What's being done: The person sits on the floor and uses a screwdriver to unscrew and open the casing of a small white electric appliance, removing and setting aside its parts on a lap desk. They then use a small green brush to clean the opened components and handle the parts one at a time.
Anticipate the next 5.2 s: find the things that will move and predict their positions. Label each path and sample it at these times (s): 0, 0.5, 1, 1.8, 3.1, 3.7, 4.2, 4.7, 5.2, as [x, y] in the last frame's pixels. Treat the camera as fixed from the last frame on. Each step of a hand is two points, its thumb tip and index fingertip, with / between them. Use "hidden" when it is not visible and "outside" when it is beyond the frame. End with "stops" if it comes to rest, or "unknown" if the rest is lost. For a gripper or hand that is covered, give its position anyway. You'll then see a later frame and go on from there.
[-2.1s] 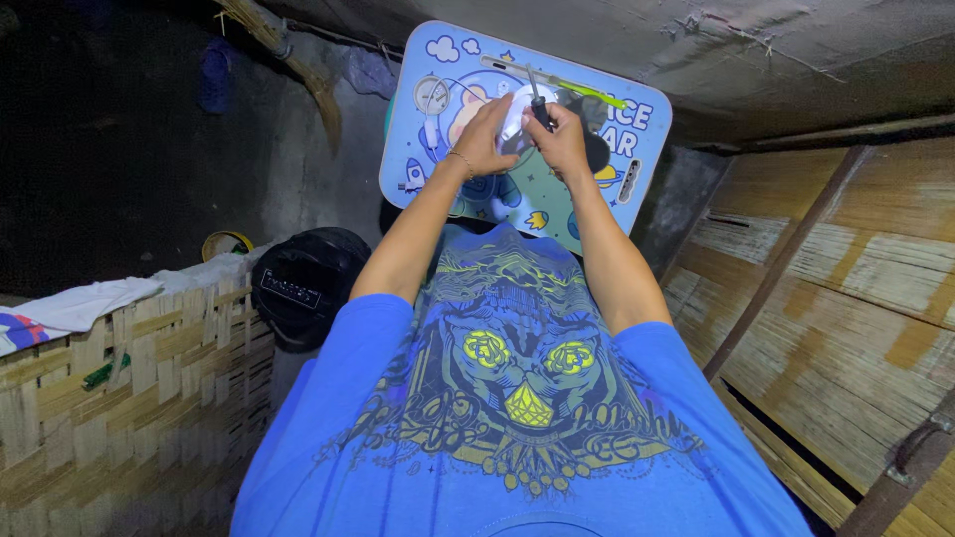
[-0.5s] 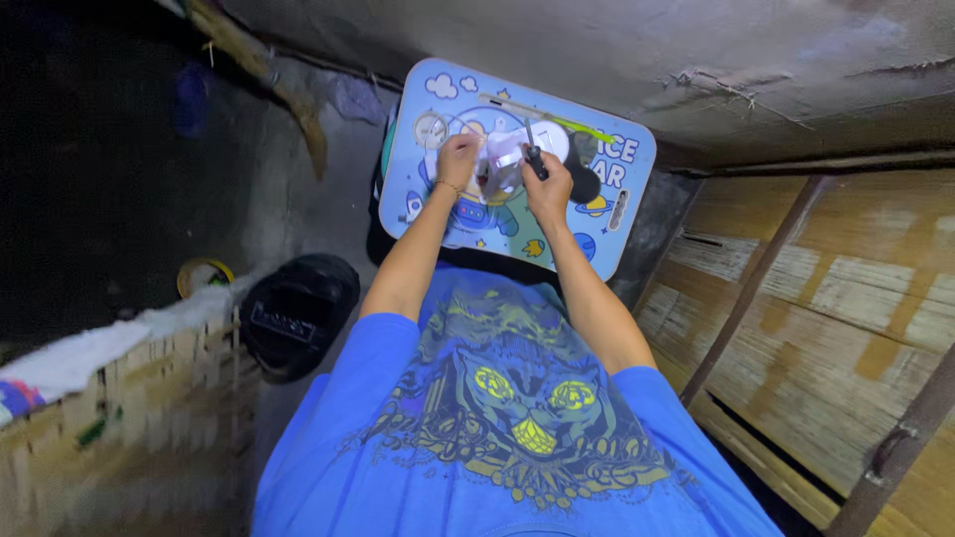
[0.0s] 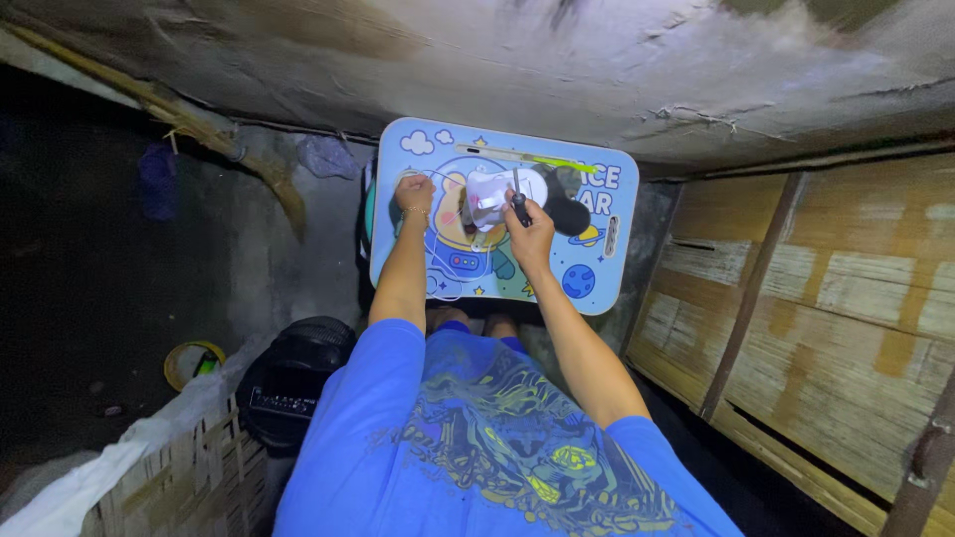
black-handled screwdriver: [519, 203] [511, 192] [518, 196] [553, 157] [590, 124] [561, 168] [526, 189] [507, 200] [495, 205]
white plastic fan clip base: [501, 195] [489, 188] [490, 197] [512, 191] [538, 153] [515, 151] [483, 153] [465, 168] [467, 176]
left hand: [434, 164]/[425, 161] [415, 173]/[413, 171] [419, 177]/[415, 172] [524, 221]/[522, 161] [526, 159]/[532, 146] [515, 124]/[506, 141] [476, 157]/[471, 124] [469, 164]/[450, 133] [473, 156]/[453, 144]
right hand: [505, 206]/[508, 195] [499, 197]/[499, 184] [504, 199]/[502, 188] [526, 176]/[524, 164] [534, 195]/[565, 131] [506, 188]/[545, 166] [512, 202]/[526, 170] [512, 215]/[506, 194] [506, 210]/[499, 201]

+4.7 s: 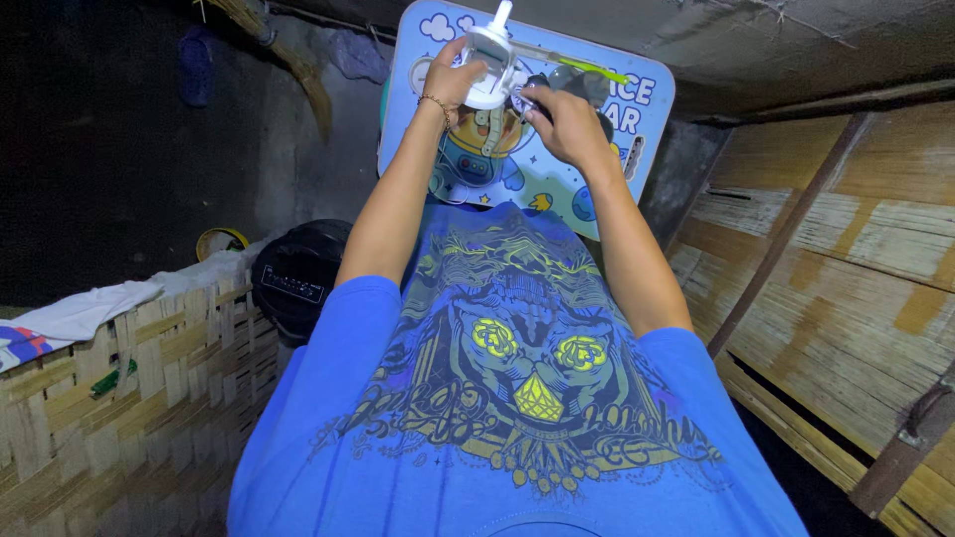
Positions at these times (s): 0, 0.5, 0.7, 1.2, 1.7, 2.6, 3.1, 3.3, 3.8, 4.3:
black-handled screwdriver: [525, 98] [513, 106] [512, 103] [518, 103] [517, 115] [514, 119] stops
white plastic fan clip base: [488, 66] [489, 74] [489, 72] [491, 74] [488, 87] [493, 89] [490, 89] stops
left hand: [492, 59]/[478, 25] [496, 48]/[479, 38] [492, 39]/[479, 32] [499, 39]/[479, 49] [479, 85]/[494, 39] [506, 46]/[500, 38] [494, 48]/[500, 52] [492, 51]/[498, 55] [496, 51]/[502, 56] [488, 40]/[497, 54]
right hand: [529, 116]/[524, 92] [523, 111]/[518, 103] [518, 111]/[514, 99] [515, 116]/[518, 94] [520, 127]/[504, 108] [513, 128]/[518, 119] [509, 126]/[507, 120] [506, 129]/[506, 123] [509, 128]/[506, 128] [505, 132]/[497, 104]

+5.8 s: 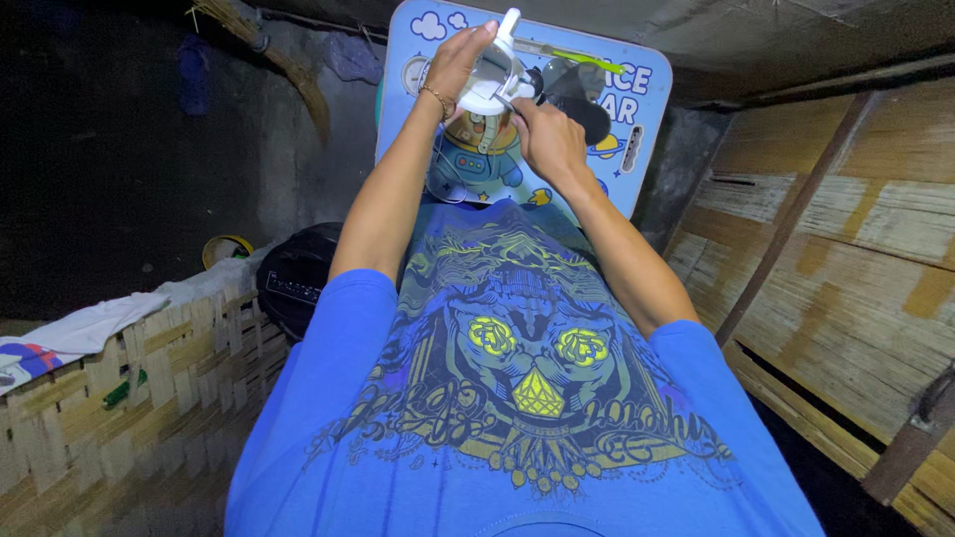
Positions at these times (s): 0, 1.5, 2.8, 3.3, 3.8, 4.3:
black-handled screwdriver: [512, 104] [510, 114] [508, 112] [515, 121] [524, 115] [535, 106]
left hand: [488, 27]/[500, 37] [496, 32]/[509, 52] [501, 37]/[516, 51] [514, 33]/[516, 61] [515, 37]/[513, 48] [479, 16]/[504, 30]
right hand: [516, 120]/[514, 106] [515, 129]/[507, 103] [516, 121]/[506, 98] [519, 135]/[504, 104] [528, 136]/[529, 102] [531, 113]/[536, 103]

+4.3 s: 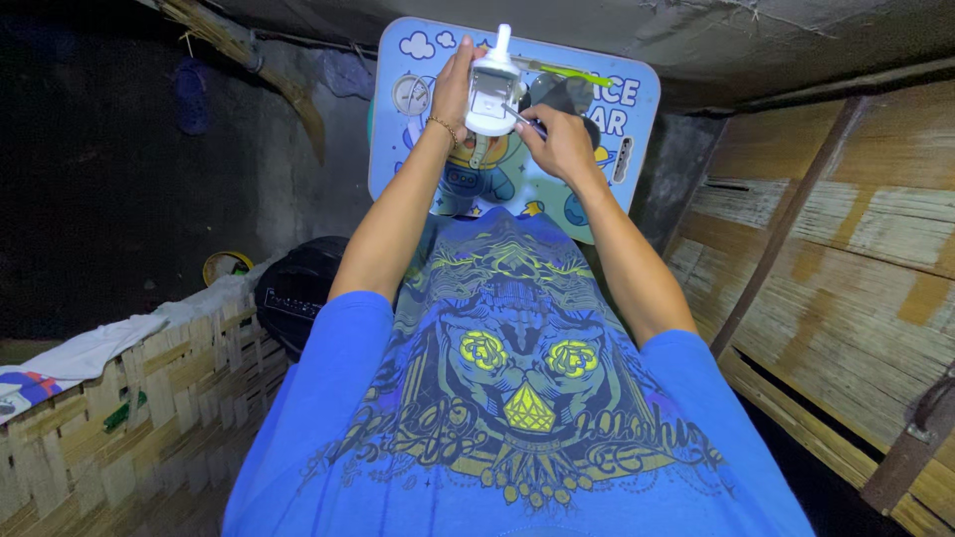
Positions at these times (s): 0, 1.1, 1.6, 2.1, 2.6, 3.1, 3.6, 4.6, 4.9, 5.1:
black-handled screwdriver: [524, 121] [508, 136] [509, 136] [508, 136] [512, 133] [516, 133] [516, 124] [517, 105] stops
white plastic fan clip base: [492, 92] [494, 106] [495, 107] [495, 106] [500, 102] [500, 103] [491, 107] [491, 125] stops
left hand: [465, 34]/[491, 47] [491, 58]/[499, 77] [493, 58]/[501, 73] [492, 58]/[500, 75] [502, 57]/[501, 69] [510, 62]/[496, 75] [480, 56]/[507, 77] [483, 75]/[494, 94] stops
right hand: [520, 128]/[525, 118] [510, 146]/[495, 121] [510, 144]/[500, 121] [506, 142]/[499, 118] [512, 136]/[505, 115] [511, 142]/[510, 128] [504, 142]/[494, 116] [514, 111]/[510, 100] [515, 112]/[513, 108] [513, 115]/[513, 115]

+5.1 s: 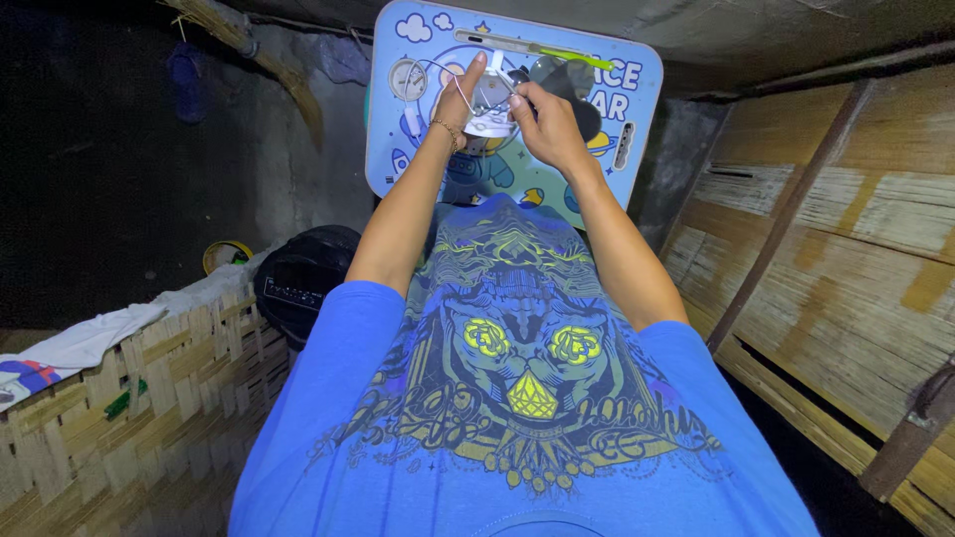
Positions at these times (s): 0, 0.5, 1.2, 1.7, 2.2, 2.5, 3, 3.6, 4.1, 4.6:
black-handled screwdriver: [516, 92] [518, 90] [529, 99] [547, 93] [568, 90] [559, 102] [545, 122] [526, 137] [530, 143] [517, 127]
white plastic fan clip base: [489, 103] [488, 95] [488, 99] [492, 107] [492, 108] [491, 112] [479, 120] [463, 128] [472, 121] [487, 104]
left hand: [481, 50]/[499, 75] [476, 43]/[492, 64] [475, 47]/[478, 61] [487, 58]/[489, 68] [473, 61]/[489, 63] [470, 66]/[482, 72] [458, 94]/[455, 92] [438, 102]/[434, 96] [445, 92]/[443, 87] [461, 94]/[456, 67]
right hand: [512, 99]/[512, 99] [514, 96]/[512, 95] [514, 112]/[522, 99] [544, 111]/[558, 58] [550, 94]/[578, 45] [539, 110]/[555, 62] [530, 127]/[544, 101] [511, 136]/[519, 125] [523, 159]/[535, 138] [491, 100]/[490, 101]

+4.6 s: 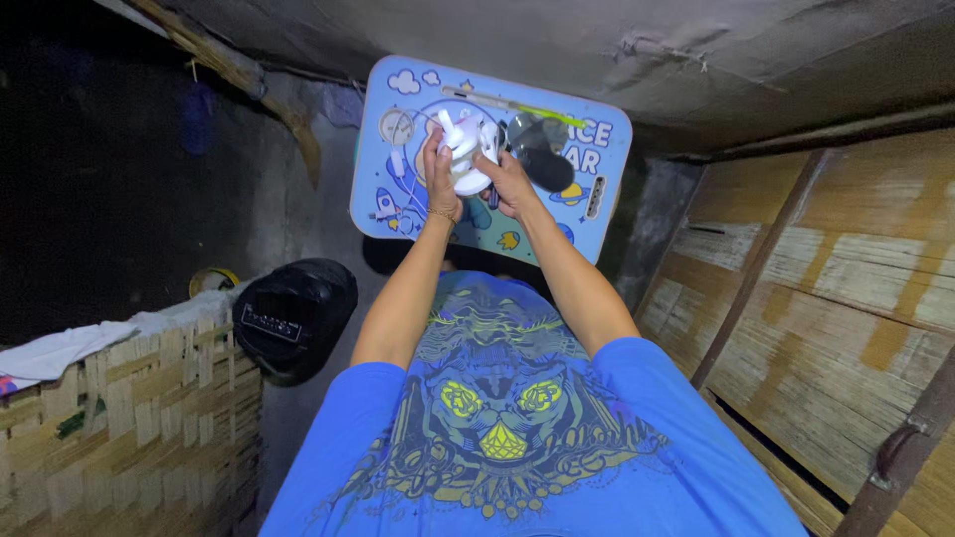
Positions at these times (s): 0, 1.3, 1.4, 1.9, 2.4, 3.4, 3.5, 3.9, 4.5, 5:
black-handled screwdriver: [497, 176] [521, 147] [528, 144] [523, 149] [518, 159] [520, 154] [520, 155] [522, 153] [521, 138] hidden
white plastic fan clip base: [469, 154] [496, 121] [499, 119] [509, 125] [511, 112] [511, 121] [511, 122] [511, 127] [500, 114] [512, 112]
left hand: [443, 144]/[442, 120] [500, 149]/[491, 64] [495, 143]/[493, 65] [499, 150]/[507, 71] [505, 139]/[479, 69] [501, 150]/[489, 120] [499, 148]/[488, 121] [495, 157]/[489, 130] [489, 141]/[491, 112] [503, 128]/[489, 108]
right hand: [472, 151]/[472, 151] [495, 141]/[508, 122] [503, 127]/[514, 116] [492, 154]/[511, 111] [499, 135]/[523, 92] [499, 152]/[520, 101] [498, 152]/[516, 100] [502, 160]/[518, 112] [494, 147]/[512, 106] [510, 140]/[515, 104]

